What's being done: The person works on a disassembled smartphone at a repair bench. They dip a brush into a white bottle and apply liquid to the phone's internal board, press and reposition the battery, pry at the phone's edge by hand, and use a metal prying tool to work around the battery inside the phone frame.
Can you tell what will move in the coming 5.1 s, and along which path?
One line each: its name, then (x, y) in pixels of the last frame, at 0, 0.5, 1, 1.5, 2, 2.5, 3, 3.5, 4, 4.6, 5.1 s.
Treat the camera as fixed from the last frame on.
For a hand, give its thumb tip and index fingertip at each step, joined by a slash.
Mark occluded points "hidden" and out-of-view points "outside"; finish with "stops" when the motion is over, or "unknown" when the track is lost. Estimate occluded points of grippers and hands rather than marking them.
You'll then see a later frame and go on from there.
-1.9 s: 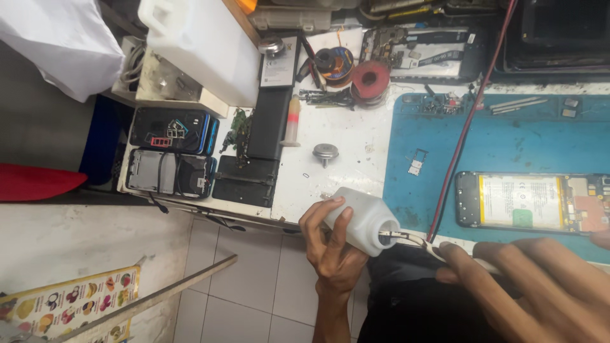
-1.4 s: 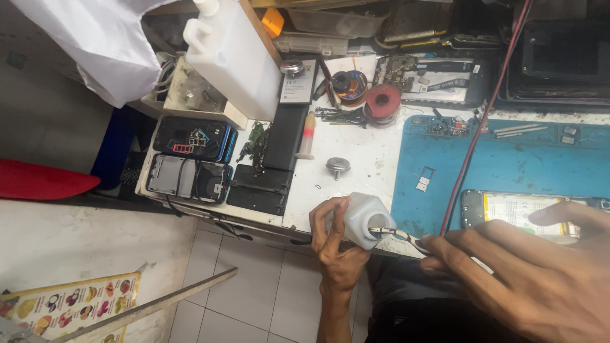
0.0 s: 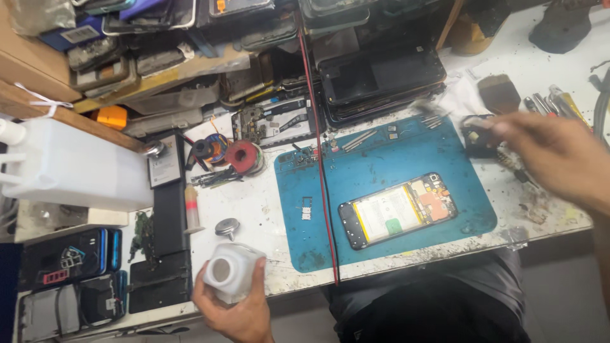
white and dark red toothbrush: (481, 124) (515, 110) (561, 91) (532, 260) (514, 282) (491, 269) (491, 269) (472, 258) (472, 259) (448, 255) (447, 250)
opened smartphone with exposed battery: (397, 211) (397, 211) (397, 211) (422, 216) (417, 213) (410, 212) (410, 212) (406, 214) (403, 213) stops
left hand: (261, 262)/(207, 266) (261, 264)/(188, 278) (415, 279)/(396, 256) (437, 243)/(422, 204) (438, 245)/(430, 216) (438, 243)/(428, 218) (433, 248)/(428, 222) (431, 247)/(421, 225) (428, 246)/(421, 223) stops
right hand: (490, 125)/(473, 123) (536, 121)/(530, 118) (552, 147)/(541, 146) (550, 289)/(537, 270) (523, 302)/(520, 280) (498, 286)/(499, 267) (499, 287)/(502, 269) (480, 279)/(484, 257) (478, 276)/(484, 256) (466, 289)/(462, 262) (469, 287)/(462, 257)

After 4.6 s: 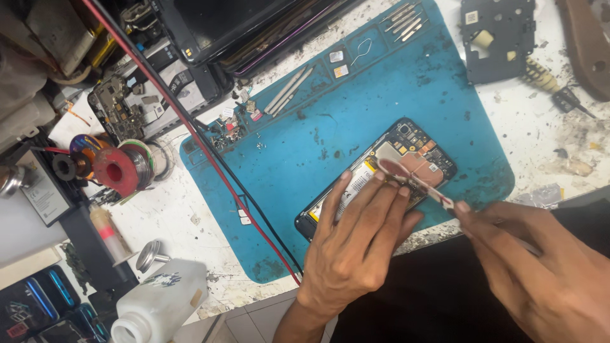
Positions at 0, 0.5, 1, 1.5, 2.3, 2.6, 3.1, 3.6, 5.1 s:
white and dark red toothbrush: (452, 206) (446, 203) (445, 202) (472, 223) (479, 233) (443, 201) (469, 228) (452, 209) (432, 195)
opened smartphone with exposed battery: (375, 183) (370, 187) (371, 188) (370, 185) (367, 186) (366, 187) (362, 187) (359, 188) (355, 187)
left hand: (417, 215)/(403, 191) (416, 218)/(400, 193) (415, 217)/(398, 193) (412, 217)/(397, 195) (412, 215)/(393, 195) (409, 217)/(394, 197) (408, 217)/(390, 198) (407, 219)/(389, 197) (403, 216)/(385, 194)
right hand: (478, 248)/(472, 216) (481, 248)/(472, 212) (483, 243)/(475, 211) (486, 252)/(478, 221) (500, 259)/(485, 225) (479, 250)/(468, 214) (490, 261)/(476, 224) (481, 252)/(469, 214) (478, 249)/(467, 215)

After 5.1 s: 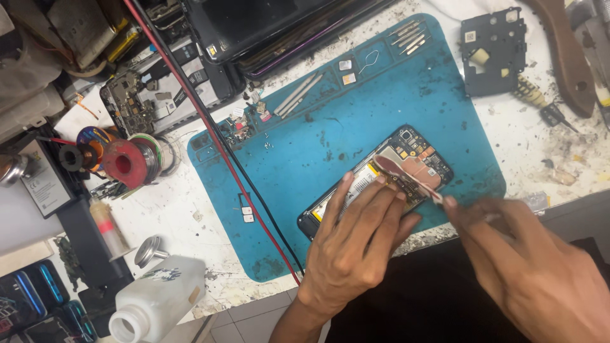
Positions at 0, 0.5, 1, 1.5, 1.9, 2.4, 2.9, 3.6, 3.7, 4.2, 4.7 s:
white and dark red toothbrush: (440, 199) (468, 228) (444, 185) (602, 36) outside outside hidden hidden hidden hidden hidden
opened smartphone with exposed battery: (375, 187) (375, 186) (374, 186) (385, 190) (405, 198) (520, 289) (451, 303) (436, 305) (439, 306) (452, 302) (448, 300)
left hand: (415, 217)/(400, 195) (414, 218)/(398, 196) (415, 219)/(399, 198) (421, 220)/(385, 172) (431, 237)/(382, 183) outside/(488, 266) (456, 316)/(438, 295) (431, 335)/(433, 316) (432, 337)/(434, 316) (453, 336)/(439, 312) (452, 328)/(439, 304)
right hand: (479, 253)/(469, 221) (482, 260)/(468, 224) (484, 236)/(474, 200) (596, 68)/(582, 67) (512, 196)/(549, 135) (497, 285)/(481, 210) (469, 313)/(462, 270) (489, 334)/(474, 320) (491, 342)/(479, 326) (507, 341)/(501, 331) outside/(493, 321)

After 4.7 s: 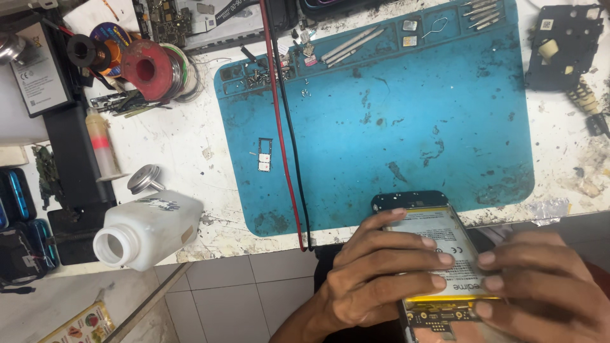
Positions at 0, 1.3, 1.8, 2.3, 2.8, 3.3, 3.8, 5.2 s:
left hand: (442, 302)/(437, 276) (435, 335)/(427, 329) (429, 337)/(424, 329) (430, 333)/(426, 328) (430, 334)/(425, 329) (422, 337)/(432, 330) (422, 335)/(433, 332) (386, 307)/(430, 325)
right hand: (470, 328)/(479, 303) (455, 311)/(470, 300) (464, 319)/(485, 294) (456, 311)/(475, 298) (457, 312)/(481, 300) (464, 314)/(478, 295) (453, 312)/(455, 292) (468, 306)/(465, 299)

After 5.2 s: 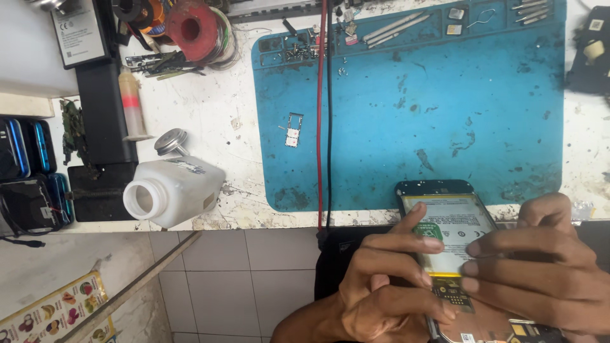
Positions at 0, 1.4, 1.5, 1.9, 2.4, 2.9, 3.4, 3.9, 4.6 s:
opened smartphone with exposed battery: (460, 264) (458, 268) (458, 267) (453, 268) (450, 268) (451, 268) (449, 269) stops
left hand: (403, 282)/(443, 305) (416, 275)/(441, 305) (431, 281)/(441, 307) (446, 319)/(432, 313) (434, 328)/(423, 315) (440, 326)/(422, 315) (438, 321)/(421, 318) (434, 320)/(422, 318) (431, 323)/(427, 320)
right hand: (479, 294)/(477, 287) (451, 282)/(446, 276) (476, 287)/(458, 275) (493, 306)/(461, 294) (484, 299)/(480, 293) (478, 300)/(482, 285) (521, 331)/(510, 310) (516, 342)/(509, 334) outside

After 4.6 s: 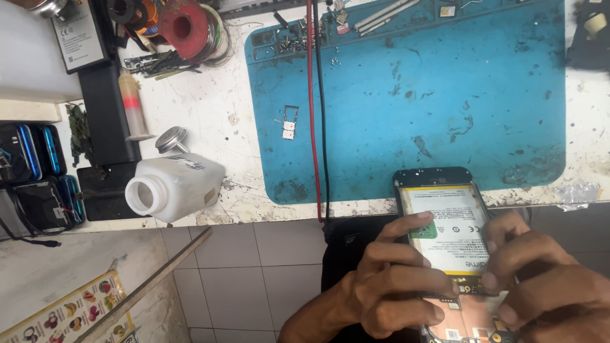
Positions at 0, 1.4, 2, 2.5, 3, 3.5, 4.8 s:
opened smartphone with exposed battery: (454, 259) (448, 257) (422, 259) (426, 272) (404, 251) (413, 262) (426, 276)
left hand: (437, 310)/(432, 306) (437, 307)/(426, 301) (382, 279)/(381, 261) (379, 280)/(397, 287) (383, 250)/(383, 232) (419, 277)/(412, 256) (431, 295)/(425, 275)
right hand: outside/(527, 337) (463, 300)/(484, 300) (476, 241)/(483, 242) (471, 284)/(478, 257) (433, 300)/(435, 254) (454, 291)/(442, 280) (457, 315)/(463, 316)

